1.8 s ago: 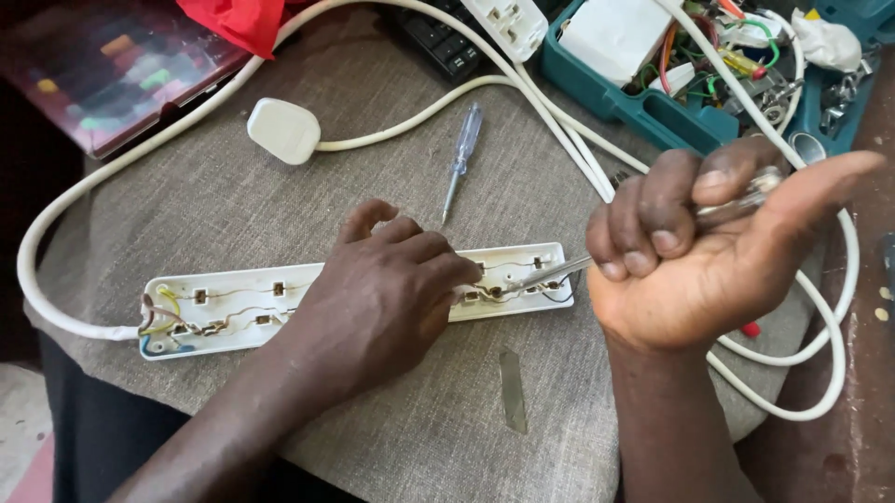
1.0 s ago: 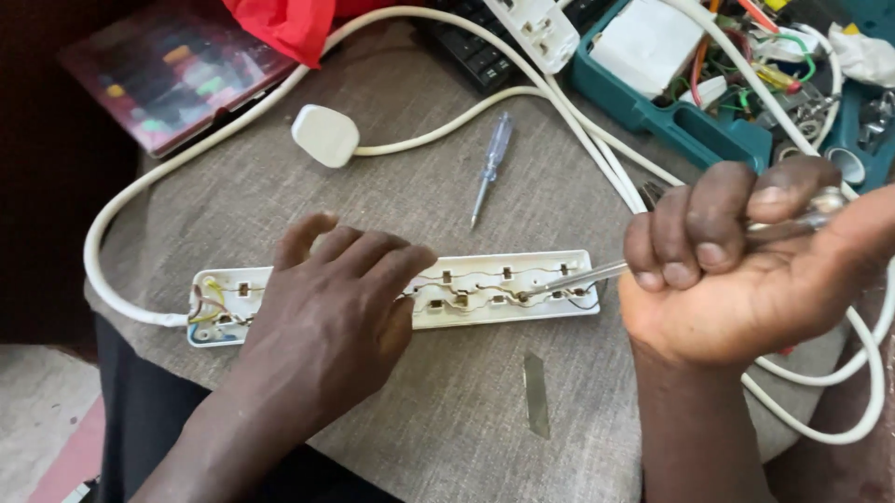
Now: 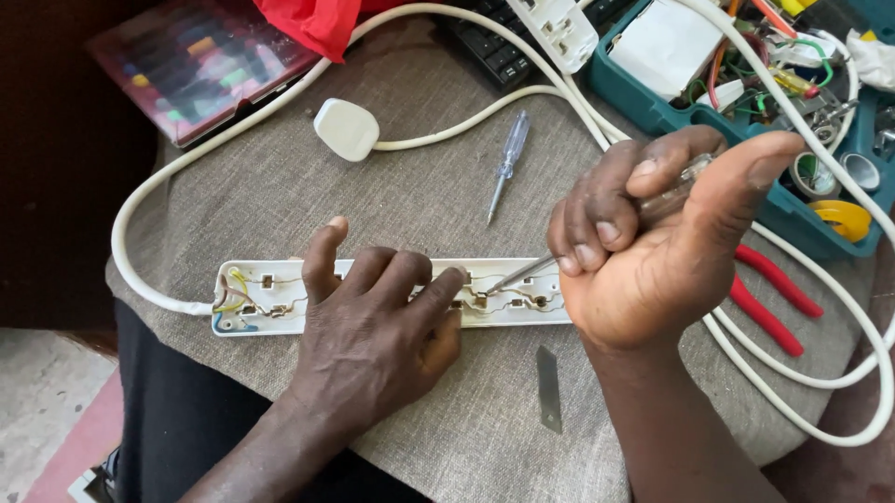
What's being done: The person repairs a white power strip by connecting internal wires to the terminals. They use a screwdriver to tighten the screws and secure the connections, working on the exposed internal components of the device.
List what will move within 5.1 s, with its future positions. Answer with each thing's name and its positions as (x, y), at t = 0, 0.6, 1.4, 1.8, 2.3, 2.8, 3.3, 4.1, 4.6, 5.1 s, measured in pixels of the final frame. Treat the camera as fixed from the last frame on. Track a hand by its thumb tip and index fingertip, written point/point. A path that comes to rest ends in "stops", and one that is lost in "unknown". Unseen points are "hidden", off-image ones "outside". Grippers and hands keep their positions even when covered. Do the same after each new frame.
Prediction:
large clear-handled screwdriver: (608, 231) (610, 233) (611, 243) (603, 240) (591, 237) (609, 252) (592, 258) (578, 258) (472, 248) (462, 248)
left hand: (450, 301)/(459, 279) (450, 299)/(456, 291) (451, 307)/(459, 298) (451, 304)/(454, 300) (447, 304)/(449, 300) (396, 308)/(422, 288) (381, 307)/(401, 296) (382, 299)/(406, 299) (377, 304)/(396, 304) (373, 305)/(394, 307)
right hand: (788, 158)/(640, 193) (787, 153)/(646, 187) (797, 173)/(649, 208) (768, 179)/(630, 209) (752, 180)/(624, 210) (773, 199)/(637, 238) (763, 208)/(634, 238) (754, 200)/(626, 229) (613, 159)/(514, 211) (583, 164)/(502, 209)

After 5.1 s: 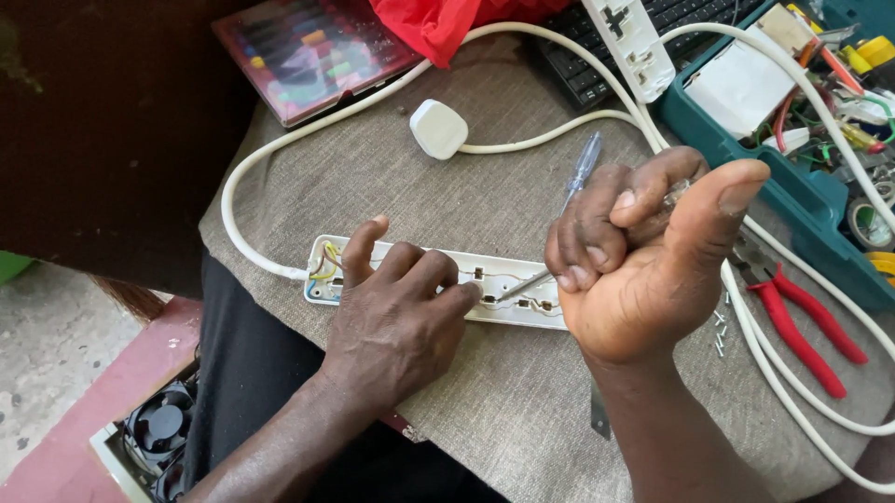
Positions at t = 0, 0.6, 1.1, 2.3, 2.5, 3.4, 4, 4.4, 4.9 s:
open white power strip base: (498, 291) (495, 289) (492, 288) (488, 294) (491, 293) (481, 290) (480, 289) (483, 288) (518, 292)
large clear-handled screwdriver: (598, 243) (599, 245) (597, 240) (592, 259) (594, 257) (498, 233) (496, 230) (499, 238) (715, 214)
left hand: (450, 293)/(470, 297) (451, 287)/(465, 294) (452, 287)/(468, 292) (392, 285)/(417, 285) (393, 285)/(417, 292) (393, 280)/(411, 287) (395, 273)/(409, 290) (394, 282)/(416, 284) (388, 297)/(431, 288)
right hand: (754, 180)/(630, 214) (766, 200)/(640, 227) (754, 186)/(637, 215) (752, 204)/(641, 236) (760, 199)/(644, 234) (634, 156)/(540, 205) (622, 160)/(535, 206) (579, 182)/(511, 211) outside/(753, 174)

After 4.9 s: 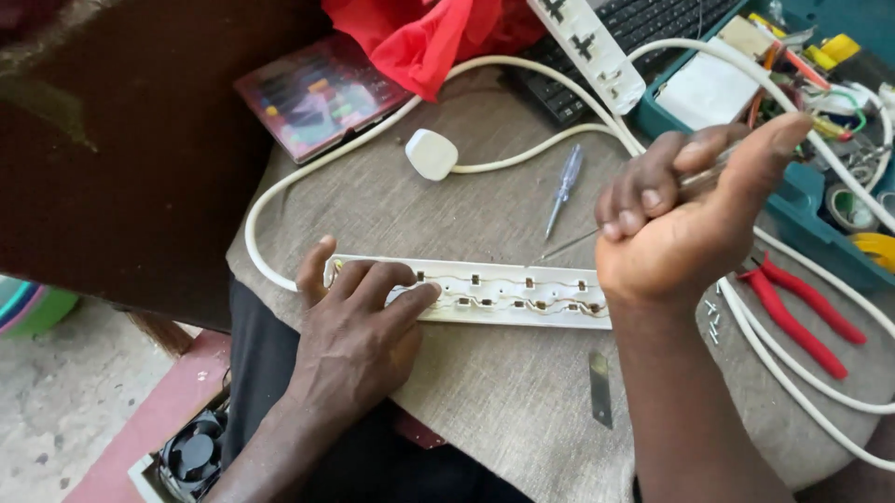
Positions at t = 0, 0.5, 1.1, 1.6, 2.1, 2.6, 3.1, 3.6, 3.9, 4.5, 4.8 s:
open white power strip base: (510, 293) (521, 296) (514, 295) (471, 297) (457, 295) (464, 295) stops
large clear-handled screwdriver: (650, 204) (659, 206) (634, 210) (583, 228) (430, 220) (398, 230) (398, 231) (403, 234) (420, 235) (476, 317) (478, 319)
left hand: (394, 307)/(431, 295) (415, 299)/(439, 304) (370, 303)/(391, 272) (328, 296)/(342, 274) (353, 294)/(358, 288) (358, 301)/(361, 294) (363, 295)/(353, 302) (359, 291)/(346, 307) (350, 293)/(345, 308) (346, 296)/(356, 293) (342, 293)/(348, 301)
right hand: (798, 141)/(681, 169) (822, 136)/(704, 163) (777, 140)/(679, 165) (660, 135)/(637, 173) (468, 120)/(464, 176) (453, 154)/(432, 205) (463, 154)/(439, 200) (466, 148)/(439, 199) (474, 142)/(451, 201) (396, 321)/(390, 287) (400, 326)/(392, 292)

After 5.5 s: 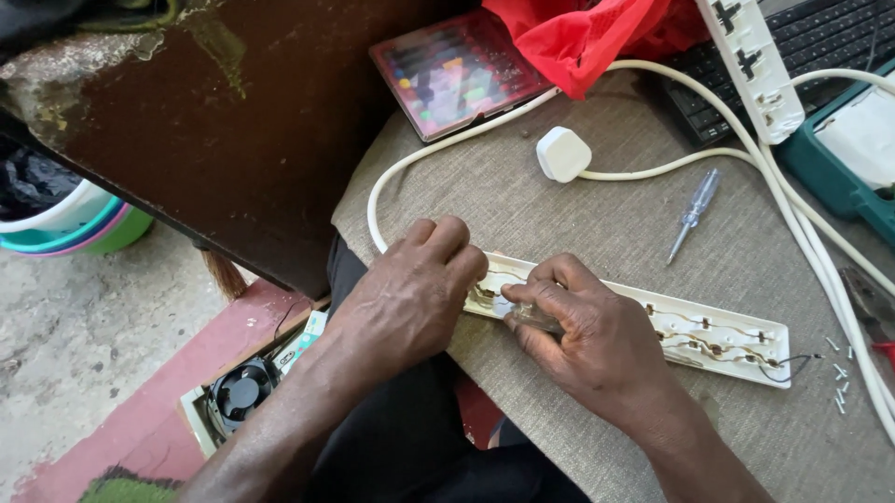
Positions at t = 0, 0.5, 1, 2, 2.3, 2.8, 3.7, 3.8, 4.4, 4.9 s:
left hand: (462, 285)/(465, 280) (471, 289)/(472, 278) (476, 289)/(479, 281) (467, 275)/(472, 264) (480, 281)/(478, 264) (482, 286)/(483, 281) (466, 289)/(476, 284) (468, 286)/(473, 284) (482, 290)/(474, 290) (484, 290)/(483, 292)

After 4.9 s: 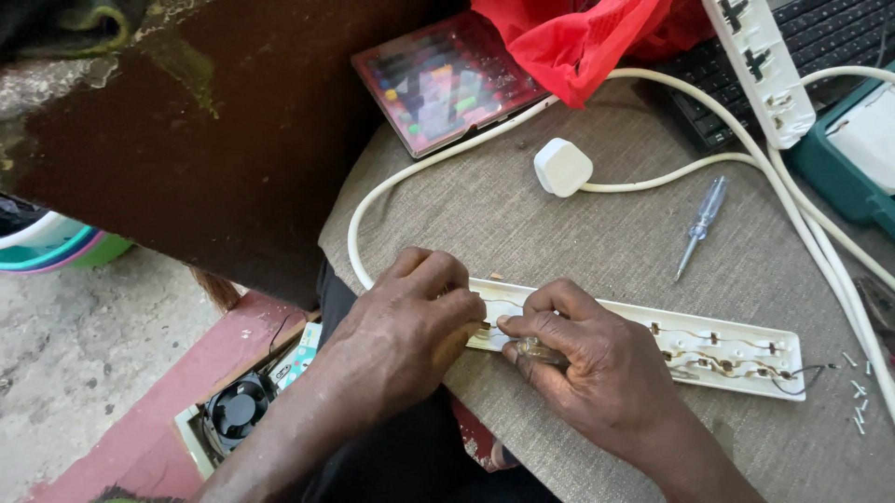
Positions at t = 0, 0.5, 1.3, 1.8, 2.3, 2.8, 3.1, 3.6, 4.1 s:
large clear-handled screwdriver: (601, 362) (602, 361) (597, 370) (716, 294) (604, 294) (604, 302) (592, 308) (604, 318) (608, 316)
left hand: (481, 321)/(480, 322) (454, 310)/(479, 308) (462, 341)/(460, 334) (472, 354)/(467, 329) (474, 356)/(472, 327) (473, 354)/(473, 327) (476, 358)/(472, 327) (435, 316)/(463, 280) (460, 298)/(458, 301)
right hand: (508, 355)/(500, 327) (506, 358)/(503, 320) (497, 370)/(487, 334) (877, 268)/(745, 253) (730, 194)/(657, 283) (729, 197)/(650, 293) (691, 239)/(627, 320) (694, 255)/(638, 325) (692, 258)/(643, 326)

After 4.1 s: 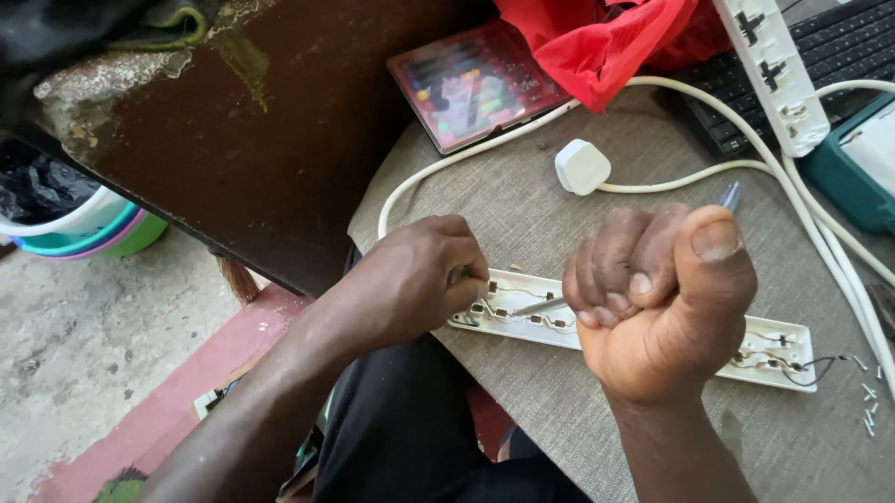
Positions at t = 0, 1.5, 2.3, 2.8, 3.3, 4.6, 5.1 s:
open white power strip base: (621, 324) (630, 329) (633, 326) (632, 328) (637, 333) (641, 319) (667, 322)
large clear-handled screwdriver: (622, 281) (613, 281) (628, 276) (634, 274) (668, 263) (742, 475) (716, 495)
left hand: (481, 282)/(479, 286) (466, 275)/(486, 250) (464, 295)/(476, 270) (459, 294)/(485, 261) (472, 307)/(478, 257) (548, 374)/(542, 344) (557, 365)/(579, 338)
right hand: (698, 223)/(653, 294) (645, 240)/(614, 293) (707, 219)/(652, 290) (737, 204)/(661, 280) (794, 199)/(711, 245) (815, 502)/(834, 489) (633, 451)/(650, 441)

